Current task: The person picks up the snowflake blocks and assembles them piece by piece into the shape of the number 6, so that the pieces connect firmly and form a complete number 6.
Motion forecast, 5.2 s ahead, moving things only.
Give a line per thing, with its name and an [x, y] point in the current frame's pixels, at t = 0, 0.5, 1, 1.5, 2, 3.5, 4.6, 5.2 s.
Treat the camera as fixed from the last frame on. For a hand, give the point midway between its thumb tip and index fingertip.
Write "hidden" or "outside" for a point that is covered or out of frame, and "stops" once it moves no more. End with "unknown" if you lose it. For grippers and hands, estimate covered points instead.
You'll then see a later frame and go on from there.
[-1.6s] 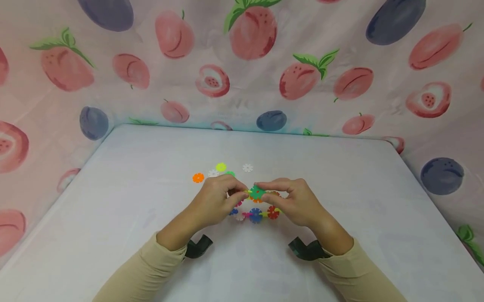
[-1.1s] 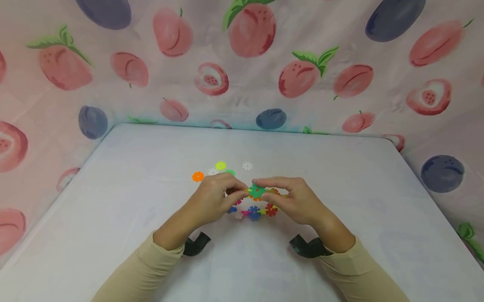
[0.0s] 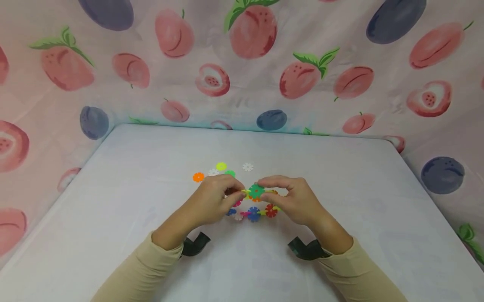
multicolored snowflake block assembly: [251, 205] [238, 201] [235, 200] [235, 201] [235, 200] [240, 201] [246, 202] [248, 203]
dark green snowflake block: [256, 191] [243, 185] [240, 185] [241, 186] [240, 187] [245, 185] [251, 185] [253, 186]
white snowflake block: [248, 167] [248, 167] [247, 171] [250, 177] [252, 178] [256, 180] [261, 179] [263, 181]
left hand: [246, 196] [232, 189] [230, 188] [230, 188] [230, 188] [235, 189] [243, 189] [245, 191]
right hand: [260, 191] [260, 167] [249, 176] [255, 177] [252, 181] [260, 182] stops

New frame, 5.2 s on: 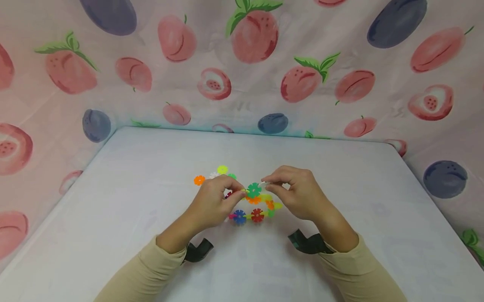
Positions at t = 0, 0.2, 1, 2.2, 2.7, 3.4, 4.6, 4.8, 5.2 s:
multicolored snowflake block assembly: [249, 206] [249, 207] [250, 207] [241, 204] [239, 205] [224, 209] stops
dark green snowflake block: [254, 190] [255, 191] [256, 193] [244, 186] [238, 188] [217, 190] stops
white snowflake block: [264, 185] [265, 186] [266, 188] [255, 181] [247, 183] [223, 183] [223, 182] [224, 183] [228, 183]
left hand: [247, 194] [247, 194] [249, 196] [238, 189] [237, 190] [224, 193] stops
right hand: [265, 185] [266, 186] [268, 188] [264, 190] [259, 191] [250, 183] [248, 202] [251, 201] [262, 199]

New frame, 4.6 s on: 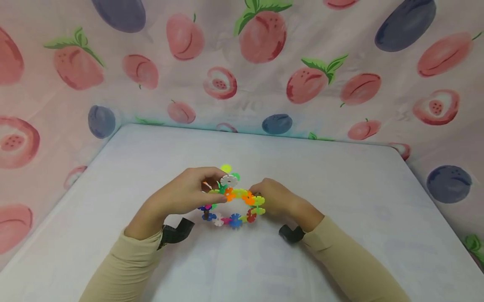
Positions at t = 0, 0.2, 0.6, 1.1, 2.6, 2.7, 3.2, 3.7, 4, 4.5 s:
white snowflake block: [228, 181] [229, 182] [233, 182] [240, 182] [245, 184] [245, 184] [246, 182] [245, 180] [246, 183] [244, 184]
left hand: [229, 191] [230, 192] [232, 191] [238, 190] [245, 187] [246, 187] [246, 184] stops
right hand: [252, 202] [255, 201] [265, 199] [262, 176] [256, 180] [255, 179] [255, 177] [256, 177] [256, 178] [254, 181]

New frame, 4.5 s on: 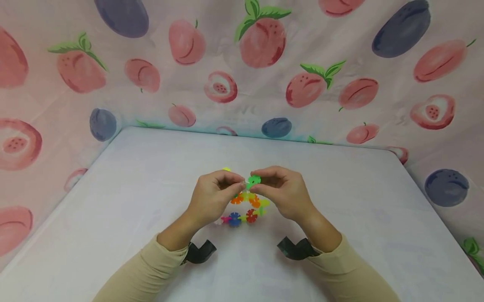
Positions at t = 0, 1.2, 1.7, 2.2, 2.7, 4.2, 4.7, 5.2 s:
multicolored snowflake block assembly: [239, 208] [219, 205] [219, 205] [219, 206] [220, 208] stops
white snowflake block: [244, 186] [220, 179] [220, 179] hidden hidden [222, 186] stops
light green snowflake block: [253, 182] [229, 178] [228, 178] [227, 179] [230, 181] [235, 183] stops
green snowflake block: hidden hidden [239, 184] [243, 189] [245, 190] [259, 179] [259, 173] [252, 179]
left hand: [245, 184] [222, 176] [223, 177] [222, 181] [226, 181] [238, 186] stops
right hand: [254, 184] [240, 174] [239, 189] [244, 191] [245, 193] [256, 181] [259, 175] [257, 180]

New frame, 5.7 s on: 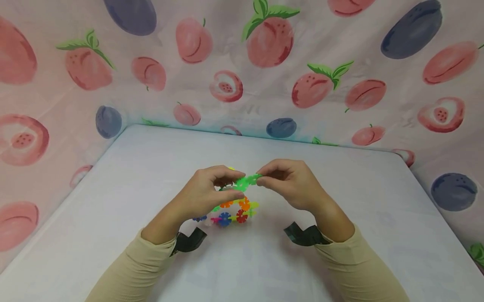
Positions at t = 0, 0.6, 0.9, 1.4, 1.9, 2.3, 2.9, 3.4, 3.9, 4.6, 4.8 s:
multicolored snowflake block assembly: [228, 210] [230, 210] [230, 210] [224, 204] [195, 195] [183, 193] [203, 196] [214, 198] [219, 201] [210, 201] [210, 201]
white snowflake block: hidden hidden hidden [220, 179] [185, 165] hidden hidden hidden hidden hidden hidden
light green snowflake block: [241, 185] [244, 189] [244, 188] [233, 176] [197, 160] [181, 156] [199, 160] [211, 162] [216, 166] [207, 168] [206, 167]
green snowflake block: [253, 179] [252, 183] [252, 181] [243, 170] [206, 154] [188, 149] [205, 152] [217, 154] [222, 159] [213, 161] [213, 159]
light green snowflake block: [215, 206] [215, 206] [215, 206] [215, 206] [217, 207] [218, 207] [235, 208] [251, 214] stops
left hand: [246, 187] [248, 192] [248, 190] [236, 177] [201, 163] [183, 158] [202, 162] [214, 164] [220, 169] [209, 171] [209, 169]
right hand: [258, 181] [258, 187] [258, 185] [256, 173] [233, 194] [220, 212] [238, 208] [252, 214] [254, 212] stops

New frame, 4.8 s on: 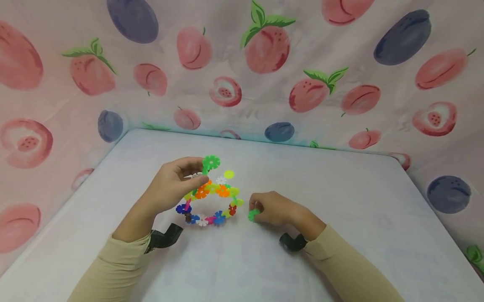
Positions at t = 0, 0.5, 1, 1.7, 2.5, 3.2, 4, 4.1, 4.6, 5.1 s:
multicolored snowflake block assembly: [209, 202] [219, 206] [222, 210] stops
light green snowflake block: [206, 169] [214, 172] [222, 177] [221, 177] hidden hidden hidden hidden hidden hidden
green snowflake block: [212, 162] [219, 165] [228, 172] [227, 172] [227, 174] [225, 171] [224, 170] [226, 172] [230, 175] [228, 172]
light green snowflake block: [253, 215] [264, 191] [258, 176] [246, 171] [241, 171] [238, 170] [239, 167] [239, 165] [238, 165] [235, 164]
left hand: [208, 171] [220, 173] [227, 180] [227, 179] [228, 176] [223, 173] [221, 174] [223, 175] [227, 177] [225, 173]
right hand: [254, 215] [265, 191] [260, 180] [251, 171] [244, 171] [240, 171] [241, 168] [241, 168] [239, 164] [236, 163]

